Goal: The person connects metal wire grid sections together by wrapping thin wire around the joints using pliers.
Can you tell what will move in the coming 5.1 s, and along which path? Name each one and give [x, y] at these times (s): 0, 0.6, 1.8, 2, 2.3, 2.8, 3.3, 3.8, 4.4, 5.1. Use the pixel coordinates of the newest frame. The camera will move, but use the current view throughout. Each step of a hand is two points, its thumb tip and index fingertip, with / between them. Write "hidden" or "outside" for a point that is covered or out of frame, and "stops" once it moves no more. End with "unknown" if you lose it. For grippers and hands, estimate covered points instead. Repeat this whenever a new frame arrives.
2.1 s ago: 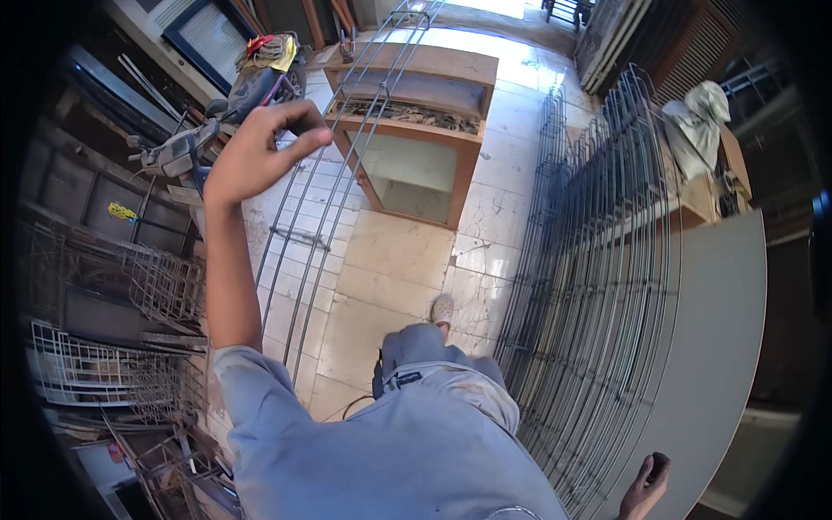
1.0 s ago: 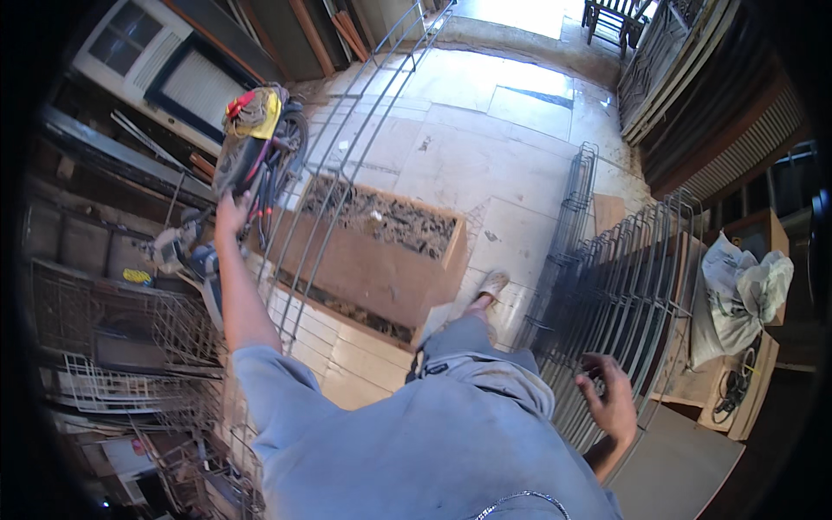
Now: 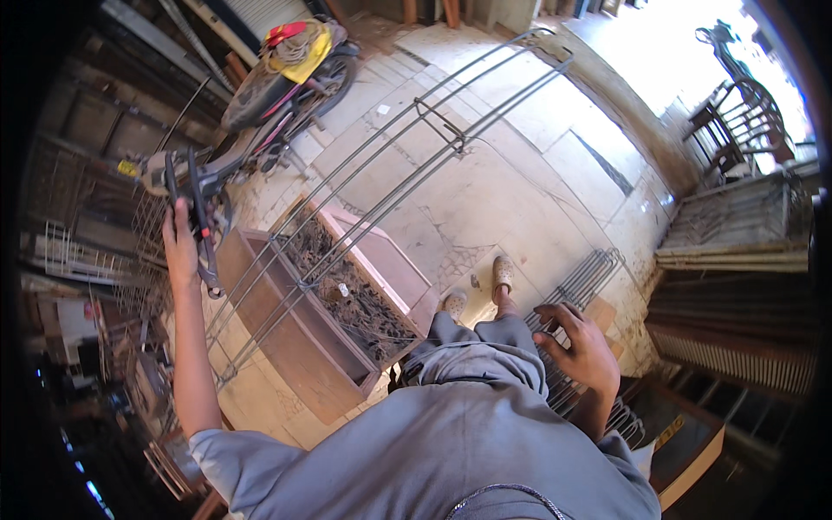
black pincer pliers with orange bands: [198, 221] [555, 283] [480, 208] [449, 232] [456, 259] [434, 236] [427, 224] [427, 228] [424, 240] [511, 187]
long steel rod cage: [299, 260] [299, 260] [299, 260] [299, 260] [287, 272] [287, 268] [273, 292] [285, 285] [276, 284] [287, 267]
left hand: [186, 202]/[196, 201] [575, 298]/[571, 292] [457, 157]/[481, 173] [411, 187]/[435, 198] [415, 226]/[436, 228] [389, 217]/[404, 206] [388, 201]/[396, 204] [383, 207]/[397, 204] [384, 217]/[395, 206] [507, 138]/[514, 143]
right hand: [536, 339]/[541, 313] [605, 298]/[603, 272] [544, 217]/[543, 189] [596, 64]/[589, 72] [568, 49]/[558, 57] [567, 48]/[562, 54] [566, 45]/[561, 56] [569, 48]/[552, 62] [557, 45]/[563, 60] [565, 201]/[547, 166]

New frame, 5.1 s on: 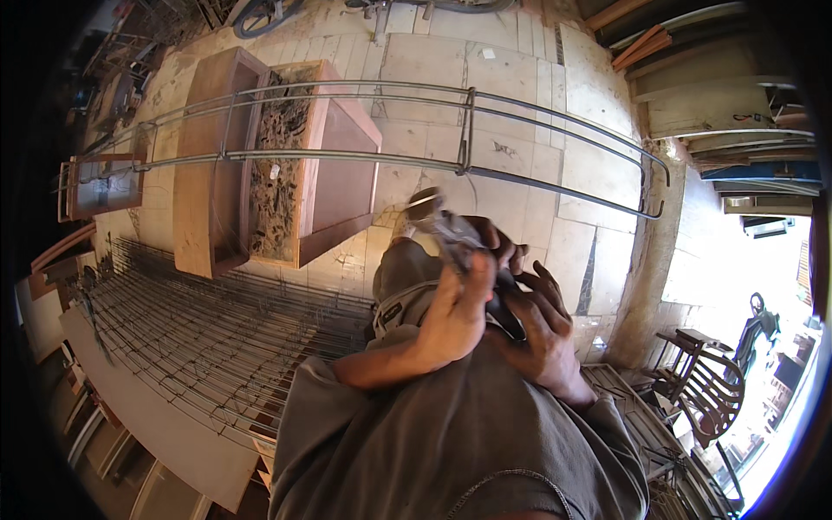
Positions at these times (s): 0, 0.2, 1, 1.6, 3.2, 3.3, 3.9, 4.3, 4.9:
black pincer pliers with orange bands: [465, 257] [510, 265] [510, 240] [518, 226] [536, 195] [536, 196] [530, 198] [525, 185] [556, 184]
thin tie wire: [475, 262] [475, 262] [488, 205] [492, 207] [482, 288] [484, 289] [459, 278] hidden hidden
left hand: [477, 257]/[496, 247] [522, 300]/[532, 264] [469, 190]/[472, 177] [476, 190]/[478, 178] [523, 213]/[535, 161] [524, 211]/[534, 161] [514, 222]/[535, 162] [446, 219]/[443, 161] [556, 214]/[549, 155]
right hand: [483, 328]/[503, 290] [495, 336]/[507, 303] [510, 326]/[524, 301] [525, 306]/[537, 285] [564, 180]/[583, 214] [561, 182]/[579, 213] [582, 226]/[557, 160] [559, 228]/[601, 206] [580, 219]/[526, 149]

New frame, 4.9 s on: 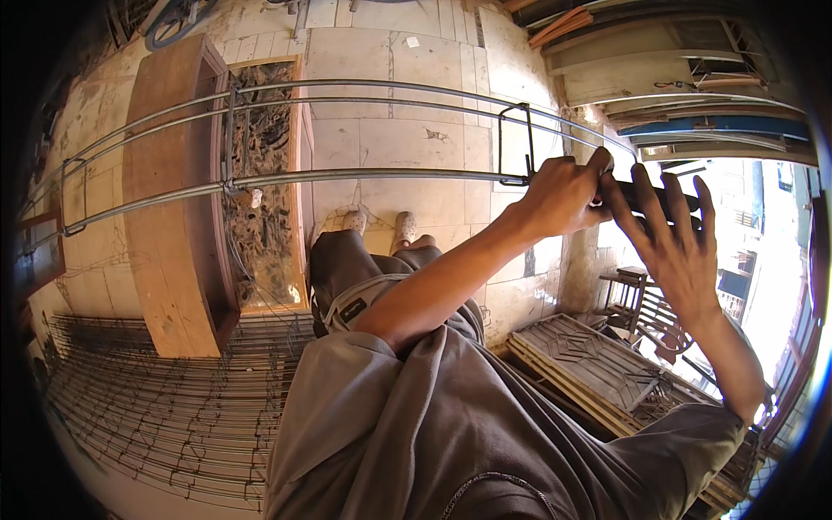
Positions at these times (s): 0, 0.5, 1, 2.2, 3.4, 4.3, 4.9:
black pincer pliers with orange bands: [621, 195] [594, 199] [600, 194] [602, 193] [608, 212] [615, 202] [593, 199]
left hand: [604, 211]/[602, 168] [515, 203]/[498, 174] [525, 196]/[499, 189] [527, 195]/[499, 190] [603, 230]/[608, 185] [606, 213]/[613, 184] [595, 137]/[574, 108]
right hand: [647, 221]/[626, 178] [652, 231]/[647, 187] [650, 221]/[640, 197] [638, 225]/[626, 193] [644, 232]/[642, 189] [634, 229]/[649, 226] [640, 223]/[647, 188]

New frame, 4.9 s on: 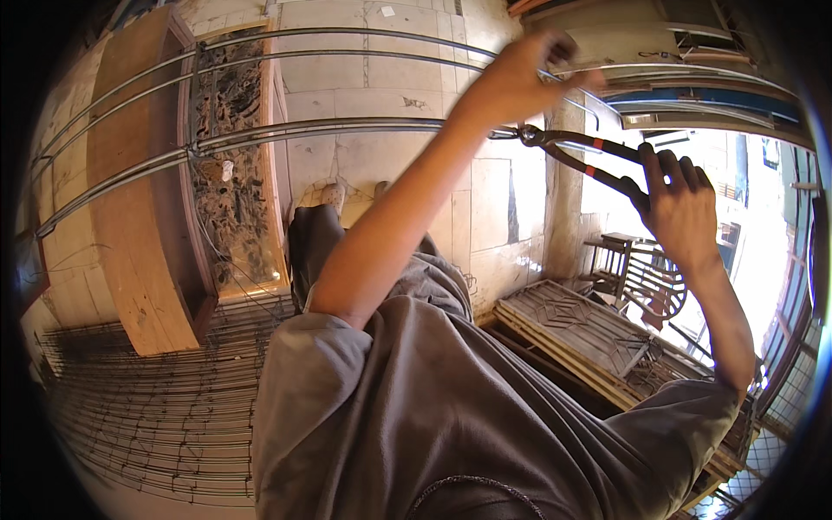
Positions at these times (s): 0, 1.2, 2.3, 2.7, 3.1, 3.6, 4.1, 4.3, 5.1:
black pincer pliers with orange bands: [593, 157] [602, 162] [607, 168] [593, 171] [602, 187] [603, 186] [574, 211] [573, 215] [483, 277]
thin tie wire: hidden hidden hidden hidden hidden hidden [520, 155] [518, 156] [420, 226]
left hand: [599, 90]/[575, 63] [598, 191]/[598, 135] [590, 190]/[603, 140] [586, 150]/[571, 82] [592, 198]/[623, 167] [581, 192]/[608, 151] [516, 130]/[504, 119] [502, 155]/[484, 147] [416, 251]/[395, 265]
right hand: [642, 183]/[649, 148] [639, 194]/[648, 162] [632, 210]/[651, 151] [639, 187]/[641, 184] [639, 201]/[635, 187] [628, 222]/[633, 192] [626, 217]/[612, 224] [615, 234]/[603, 223] [534, 303]/[515, 284]

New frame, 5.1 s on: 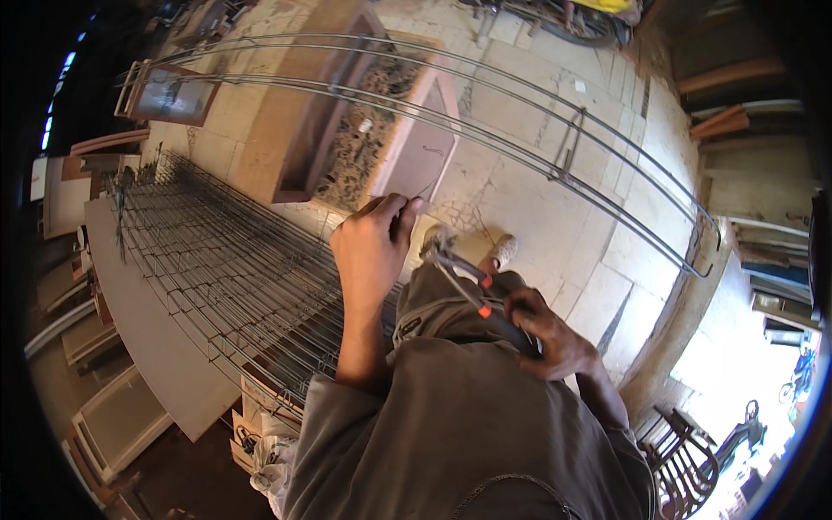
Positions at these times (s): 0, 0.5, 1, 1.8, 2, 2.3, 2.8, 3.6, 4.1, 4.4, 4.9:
black pincer pliers with orange bands: [481, 294] [485, 277] [483, 302] [424, 316] [386, 313] [380, 334] [309, 226] [313, 92] [315, 99] [328, 99] [322, 97]
thin tie wire: hidden hidden hidden hidden hidden hidden hidden hidden [274, 120] [265, 129] [259, 130]
left hand: [411, 203]/[395, 208] [228, 224]/[231, 222] [263, 159]/[265, 153] [294, 112]/[296, 110] [302, 110]/[305, 108] [281, 115]/[289, 105] [231, 220]/[255, 190] [258, 166]/[279, 165] [321, 110]/[345, 120] [319, 102]/[341, 113] [314, 98]/[336, 110]
right hand: [516, 357]/[504, 318] [487, 308]/[487, 301] [481, 307]/[479, 313] [426, 325]/[422, 325] [376, 328]/[385, 327] [373, 355]/[373, 346] [283, 246]/[285, 243] [286, 150]/[311, 136] [267, 157]/[281, 143] [283, 145]/[297, 130] [281, 123]/[292, 120]

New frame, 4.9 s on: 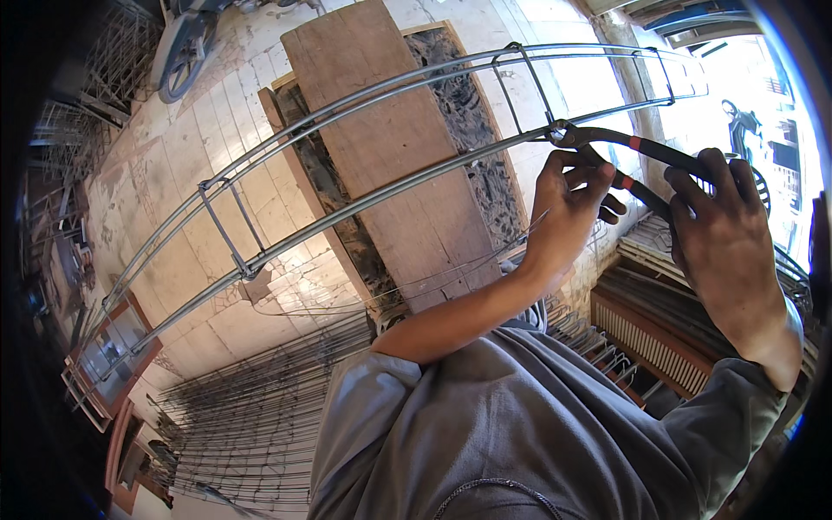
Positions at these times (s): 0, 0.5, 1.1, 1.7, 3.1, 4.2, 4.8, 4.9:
black pincer pliers with orange bands: [629, 161] [624, 152] [643, 140] [666, 130] [630, 130] [630, 144] [635, 137] [634, 136]
thin tie wire: [449, 270] [453, 278] [452, 265] [403, 224] [404, 306] [330, 206] [382, 253] [381, 263]
left hand: [611, 166]/[598, 163] [605, 159]/[595, 161] [664, 167]/[664, 103] [661, 168]/[659, 108] [539, 145]/[526, 116] [448, 56]/[441, 38] [540, 96]/[523, 83] [537, 117]/[518, 107]
right hand: [690, 215]/[687, 204] [699, 217]/[694, 187] [694, 126]/[697, 112] [708, 165]/[692, 88] [712, 160]/[690, 103] [705, 182]/[691, 123] [697, 176]/[685, 138] [696, 174]/[684, 134]

